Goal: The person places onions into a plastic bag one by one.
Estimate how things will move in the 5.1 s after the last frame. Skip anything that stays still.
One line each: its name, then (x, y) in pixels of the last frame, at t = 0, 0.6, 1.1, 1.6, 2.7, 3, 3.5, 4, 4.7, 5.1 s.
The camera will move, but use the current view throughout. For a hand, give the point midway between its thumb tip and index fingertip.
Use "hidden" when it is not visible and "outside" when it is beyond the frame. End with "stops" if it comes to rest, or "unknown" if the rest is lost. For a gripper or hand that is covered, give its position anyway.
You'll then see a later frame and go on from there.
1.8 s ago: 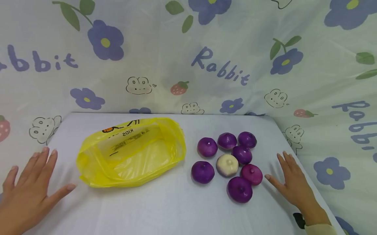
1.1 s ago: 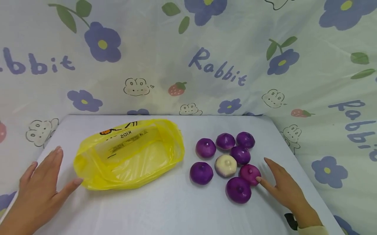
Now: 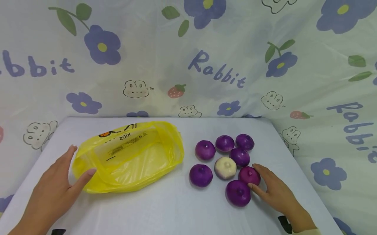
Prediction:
magenta onion: (249, 177) (249, 177) (249, 177) (249, 177) (250, 177) (252, 176) (252, 175) (252, 173) (243, 171) (235, 171)
right hand: (245, 176) (245, 178) (245, 180) (246, 180) (246, 179) (247, 178) (248, 177) (247, 175) (238, 174) (230, 174)

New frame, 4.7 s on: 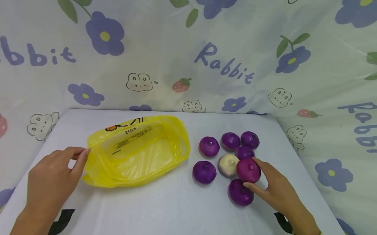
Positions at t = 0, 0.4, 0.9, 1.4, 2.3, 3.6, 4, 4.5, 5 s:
magenta onion: (249, 170) (240, 170) (233, 173) (220, 172) (198, 161) (153, 161) (135, 162) (129, 157) (126, 152)
yellow plastic bag: (137, 151) (137, 151) (138, 151) (137, 151) (138, 152) (141, 152) (143, 151) stops
left hand: (75, 153) (77, 153) (76, 154) (74, 153) (77, 155) (82, 157) (84, 157) stops
right hand: (243, 173) (235, 173) (228, 175) (215, 175) (192, 164) (147, 163) (129, 166) (122, 158) (119, 154)

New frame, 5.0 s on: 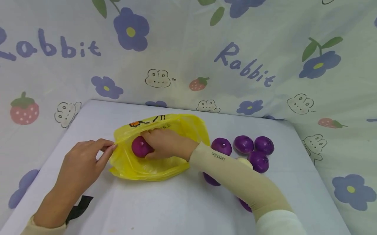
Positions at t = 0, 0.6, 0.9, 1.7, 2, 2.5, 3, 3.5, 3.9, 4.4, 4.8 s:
magenta onion: (142, 146) (138, 139) (136, 139) (132, 139) stops
right hand: (135, 148) (132, 142) (129, 141) (124, 141) (123, 141) (121, 140) (122, 139) (124, 140) (126, 140) (131, 145) (131, 154)

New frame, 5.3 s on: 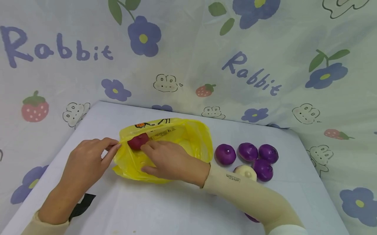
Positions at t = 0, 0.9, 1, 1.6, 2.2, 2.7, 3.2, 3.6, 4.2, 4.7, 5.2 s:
right hand: (135, 162) (150, 180) (153, 181) (189, 171) (209, 176) (222, 184) (229, 189) (229, 194) (235, 198) (237, 206) (241, 212)

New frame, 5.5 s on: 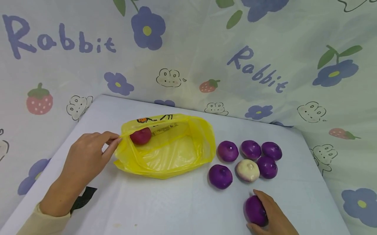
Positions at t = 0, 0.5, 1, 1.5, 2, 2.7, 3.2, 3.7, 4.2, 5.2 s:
large purple onion: (256, 210) (256, 210) (255, 208) (256, 207) (256, 205) (255, 202) (255, 201) (255, 198) (252, 195) (241, 187)
right hand: (243, 210) (242, 208) (244, 207) (244, 205) (243, 203) (242, 201) (242, 199) (243, 195) (241, 193) (230, 186)

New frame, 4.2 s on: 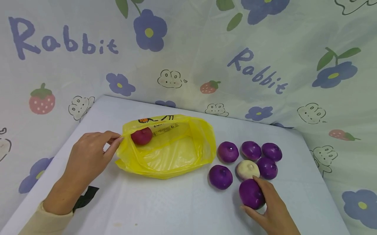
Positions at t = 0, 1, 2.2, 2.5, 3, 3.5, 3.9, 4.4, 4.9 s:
large purple onion: (252, 194) (240, 186) (232, 178) (231, 175) (222, 174) (216, 167) (211, 162) (198, 158) (191, 153)
right hand: (241, 193) (230, 186) (221, 178) (222, 175) (213, 175) (207, 169) (201, 164) (190, 160) (182, 155)

